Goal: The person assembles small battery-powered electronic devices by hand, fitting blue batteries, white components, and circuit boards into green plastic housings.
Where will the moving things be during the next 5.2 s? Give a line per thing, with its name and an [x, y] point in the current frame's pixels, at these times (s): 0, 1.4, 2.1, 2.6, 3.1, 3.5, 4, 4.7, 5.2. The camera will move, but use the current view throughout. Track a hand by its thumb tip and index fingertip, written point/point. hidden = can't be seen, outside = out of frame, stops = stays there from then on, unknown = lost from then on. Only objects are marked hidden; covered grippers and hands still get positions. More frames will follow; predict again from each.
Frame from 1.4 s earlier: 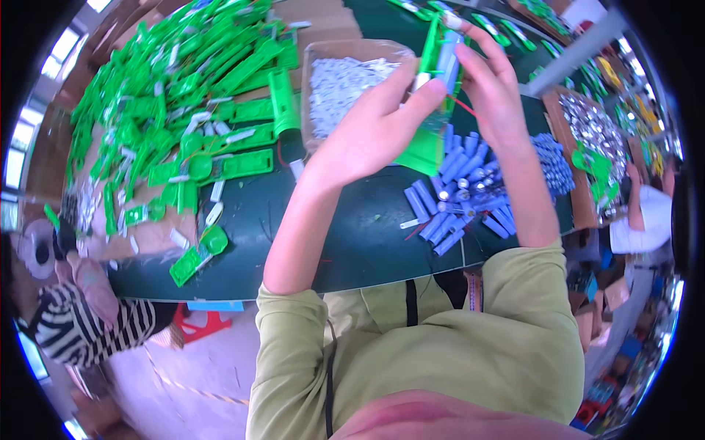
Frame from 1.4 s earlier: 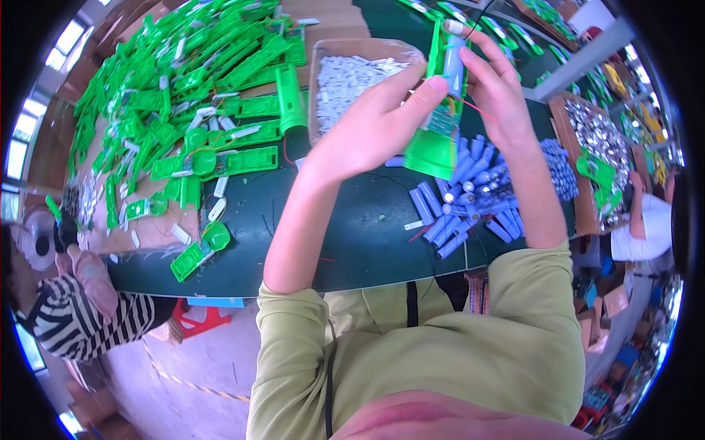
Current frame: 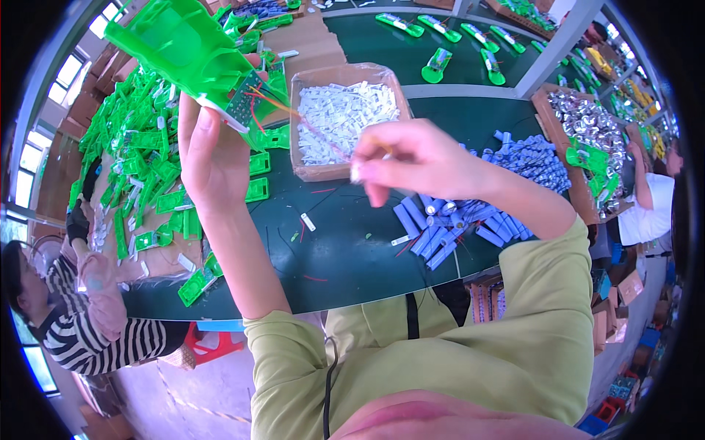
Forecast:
green plastic housing with circuit board: [204, 68] [301, 80] [330, 80] [369, 82] [382, 92] [393, 104] [389, 112] [363, 89] [335, 85]
left hand: [203, 112]/[219, 56] [271, 92]/[302, 78] [299, 94]/[321, 81] [360, 109]/[361, 88] [368, 116]/[370, 97] [379, 124]/[383, 109] [357, 113]/[378, 112] [356, 109]/[355, 74] [342, 103]/[336, 80]
right hand: [368, 176]/[362, 174] [476, 58]/[445, 40] [494, 67]/[496, 48] [442, 57]/[433, 10] [441, 55]/[448, 3] [447, 53]/[444, 22] [481, 57]/[417, 45] [381, 104]/[382, 106] [349, 124]/[357, 128]

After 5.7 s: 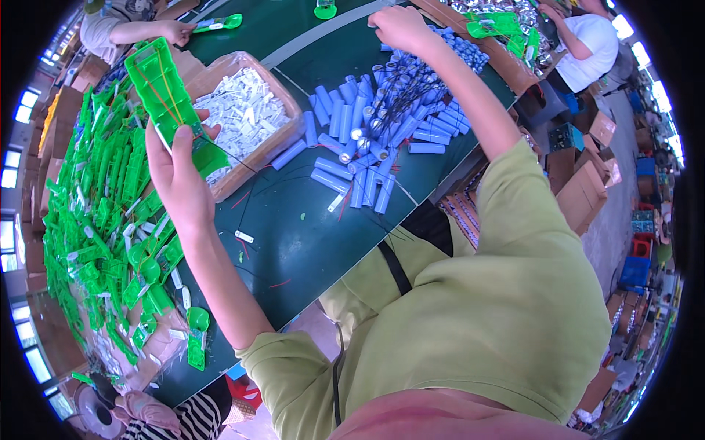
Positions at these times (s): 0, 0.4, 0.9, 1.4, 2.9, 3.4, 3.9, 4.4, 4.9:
green plastic housing with circuit board: [174, 108] [194, 106] [219, 100] [218, 104] [112, 185] [165, 129] [179, 118] [184, 120] [186, 127]
blue cylindrical battery: hidden [370, 24] [234, 78] [221, 91] [87, 168] [155, 114] [170, 100] [175, 101] [173, 105]
small white plastic strip: hidden hidden hidden hidden hidden [171, 72] [144, 50] [153, 61] [151, 75]
left hand: [181, 127]/[179, 105] [199, 128]/[195, 102] [233, 122]/[215, 98] [235, 123]/[215, 102] [99, 189]/[106, 176] [162, 160]/[154, 124] [184, 140]/[169, 111] [186, 141]/[173, 118] [187, 139]/[184, 120]
right hand: [373, 36]/[369, 29] [368, 32]/[364, 25] [231, 71]/[221, 63] [215, 76]/[207, 59] [184, 117]/[182, 110] [188, 86]/[160, 61] [166, 31]/[170, 28] [163, 58]/[165, 46] [171, 75]/[168, 49]

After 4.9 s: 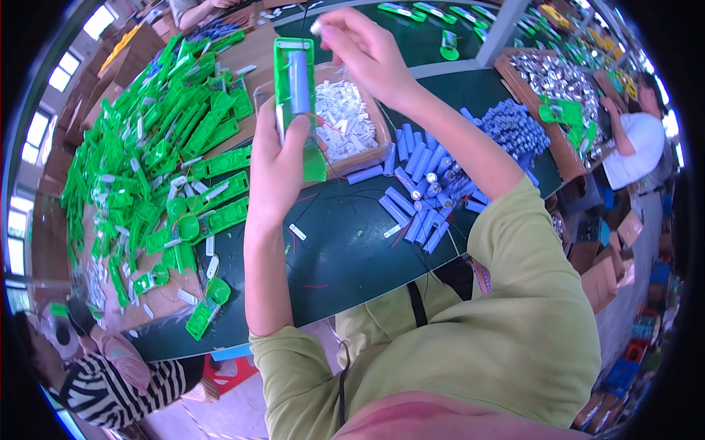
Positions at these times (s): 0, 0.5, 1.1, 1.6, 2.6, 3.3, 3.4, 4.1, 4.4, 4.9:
green plastic housing with circuit board: [297, 108] [380, 37] [407, 45] stops
green plastic housing with circuit board: hidden hidden hidden hidden [335, 83] [259, 79] [280, 93] [420, 105] [435, 118] [433, 131]
blue cylindrical battery: [298, 82] [376, 24] [400, 38] stops
small white plastic strip: [293, 45] [368, 8] hidden hidden hidden hidden hidden hidden hidden hidden
left hand: [305, 119]/[304, 101] [216, 132]/[200, 120] [164, 180]/[172, 159] [167, 171]/[169, 155] [285, 48]/[284, 31] [234, 72]/[266, 60] [244, 73]/[281, 68] [413, 110]/[417, 101] [430, 129]/[431, 123] [419, 122]/[420, 122]
right hand: [311, 56]/[312, 31] [361, 17]/[363, 13] [387, 16]/[388, 11] [393, 20]/[387, 11] [360, 141]/[334, 91] [430, 146]/[402, 130] [465, 131]/[427, 91] [473, 92]/[457, 67] [475, 80]/[465, 62] [506, 87]/[451, 74]

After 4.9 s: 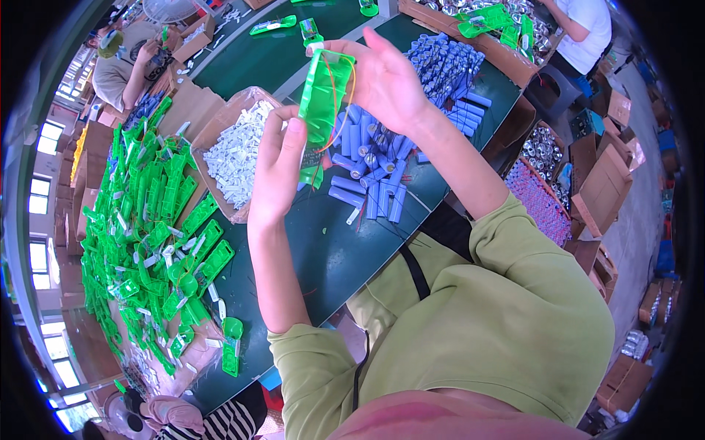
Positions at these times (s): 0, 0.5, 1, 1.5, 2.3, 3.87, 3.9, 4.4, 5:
green plastic housing with circuit board: [321, 114] [285, 107] [272, 111] [279, 111] [282, 107] [165, 196] [165, 196] [172, 188] [176, 184]
blue cylindrical battery: hidden hidden hidden hidden [286, 89] [145, 177] [144, 177] [151, 168] [158, 164]
left hand: [296, 116]/[308, 112] [277, 113]/[286, 98] [279, 117]/[274, 100] [290, 125]/[286, 98] [298, 122]/[284, 93] [154, 192]/[165, 179] [155, 192]/[166, 179] [160, 186]/[173, 173] [168, 181]/[177, 168]
right hand: [369, 30]/[314, 53] [301, 106]/[306, 105] [298, 130]/[303, 127] [388, 67]/[383, 65] [275, 82]/[277, 69] [248, 127]/[237, 132] [246, 128]/[235, 133] [252, 129]/[243, 136] [230, 145]/[227, 140]

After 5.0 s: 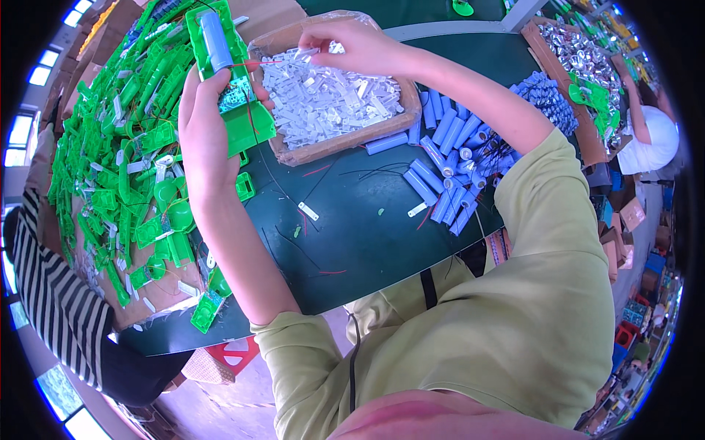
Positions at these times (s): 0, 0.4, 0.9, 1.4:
green plastic housing with circuit board: [229, 81] [247, 74] [308, 68] [328, 75]
blue cylindrical battery: [216, 42] [239, 37] [314, 43] [334, 46]
small white plastic strip: [307, 52] [310, 30] outside [330, 1]
left hand: [221, 71]/[240, 60] [246, 74]/[260, 55] [314, 86]/[314, 52] [327, 87]/[333, 63]
right hand: [311, 63]/[307, 56] [323, 64]/[315, 55] outside outside

